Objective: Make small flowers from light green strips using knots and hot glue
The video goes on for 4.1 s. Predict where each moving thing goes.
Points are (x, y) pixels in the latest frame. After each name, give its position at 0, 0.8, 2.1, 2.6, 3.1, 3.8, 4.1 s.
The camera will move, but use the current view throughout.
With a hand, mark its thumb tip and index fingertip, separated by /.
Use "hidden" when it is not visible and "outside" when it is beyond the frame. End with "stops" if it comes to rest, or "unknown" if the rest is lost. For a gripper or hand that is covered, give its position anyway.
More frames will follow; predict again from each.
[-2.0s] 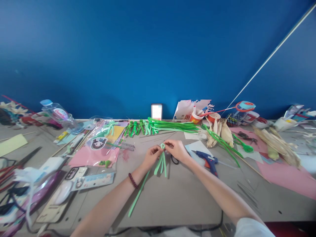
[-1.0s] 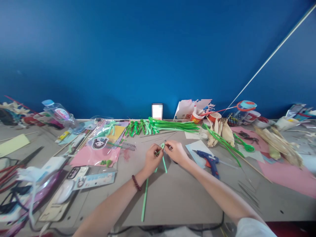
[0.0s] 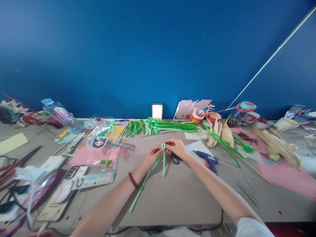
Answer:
light green knotted strip flower: (163, 149) (162, 150) (160, 147) (160, 147) (158, 146) (162, 147) (162, 147)
left hand: (165, 149)/(164, 152) (163, 151)/(163, 155) (160, 147)/(159, 151) (160, 148)/(160, 149) (158, 145)/(158, 147) (161, 150)/(162, 150) (161, 150)/(162, 150)

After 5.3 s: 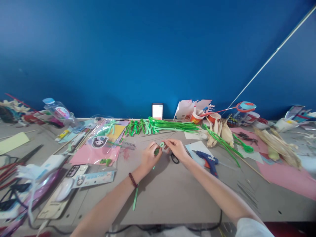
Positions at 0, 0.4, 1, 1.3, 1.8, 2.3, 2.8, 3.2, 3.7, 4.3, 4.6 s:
left hand: (161, 148)/(161, 151) (164, 148)/(162, 151) (162, 147)/(162, 150) (162, 146)/(161, 149) (161, 146)/(162, 149) (162, 146)/(162, 149) (163, 147)/(163, 149) (161, 145)/(161, 147) stops

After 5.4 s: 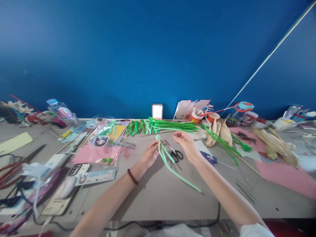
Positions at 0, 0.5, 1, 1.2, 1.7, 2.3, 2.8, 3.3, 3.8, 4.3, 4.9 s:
light green knotted strip flower: (159, 142) (161, 145) (160, 146) (160, 147) (158, 146) (160, 147) (162, 148) stops
blue hot glue gun: (208, 158) (208, 158) (208, 161) (211, 159) (204, 159) (181, 161) (178, 163) stops
left hand: (161, 143)/(162, 143) (164, 146)/(164, 148) (161, 148)/(162, 150) (160, 148)/(161, 153) (159, 149)/(160, 151) (159, 150)/(161, 151) (161, 152)/(163, 154) stops
right hand: (174, 137)/(174, 136) (214, 171)/(220, 177) (210, 169)/(217, 182) (211, 168)/(214, 177) (203, 161)/(203, 168) (176, 166)/(174, 170) (174, 168)/(173, 173) (174, 168)/(176, 177) (174, 169)/(175, 176) (174, 169)/(172, 172) (174, 169)/(172, 170)

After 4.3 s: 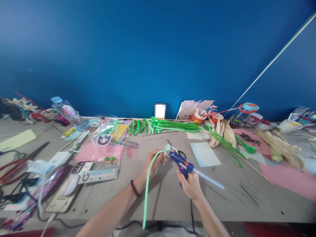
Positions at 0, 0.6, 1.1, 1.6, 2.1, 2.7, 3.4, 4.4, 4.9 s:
light green knotted strip flower: (166, 149) (166, 149) (167, 150) (167, 150) (166, 149) (165, 148) (163, 147) (162, 148) (160, 146)
blue hot glue gun: (183, 164) (183, 164) (183, 165) (183, 165) (183, 164) (183, 163) hidden (210, 159) (210, 159)
left hand: (166, 152)/(167, 156) (165, 153)/(167, 155) (166, 153)/(167, 155) (166, 153)/(167, 155) (165, 153)/(167, 155) (164, 151)/(164, 156) (164, 151)/(163, 151) (162, 150)/(161, 150) (159, 147)/(160, 149)
right hand: (178, 169)/(175, 172) (178, 170)/(175, 170) (178, 170)/(178, 176) (178, 170)/(177, 175) (178, 170)/(179, 178) (179, 169)/(178, 172) unknown

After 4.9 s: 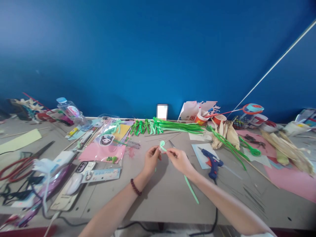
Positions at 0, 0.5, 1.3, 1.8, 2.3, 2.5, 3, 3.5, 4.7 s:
left hand: (161, 148)/(162, 150) (163, 147)/(163, 150) (163, 149)/(162, 150) (165, 150)/(165, 151) stops
right hand: (167, 152)/(163, 155) (171, 149)/(168, 151) (171, 151)/(167, 153) (173, 152)/(167, 149) (169, 157)/(166, 154) (169, 157)/(166, 154) (170, 156)/(166, 152) (171, 149)/(169, 149) (169, 151)/(169, 154)

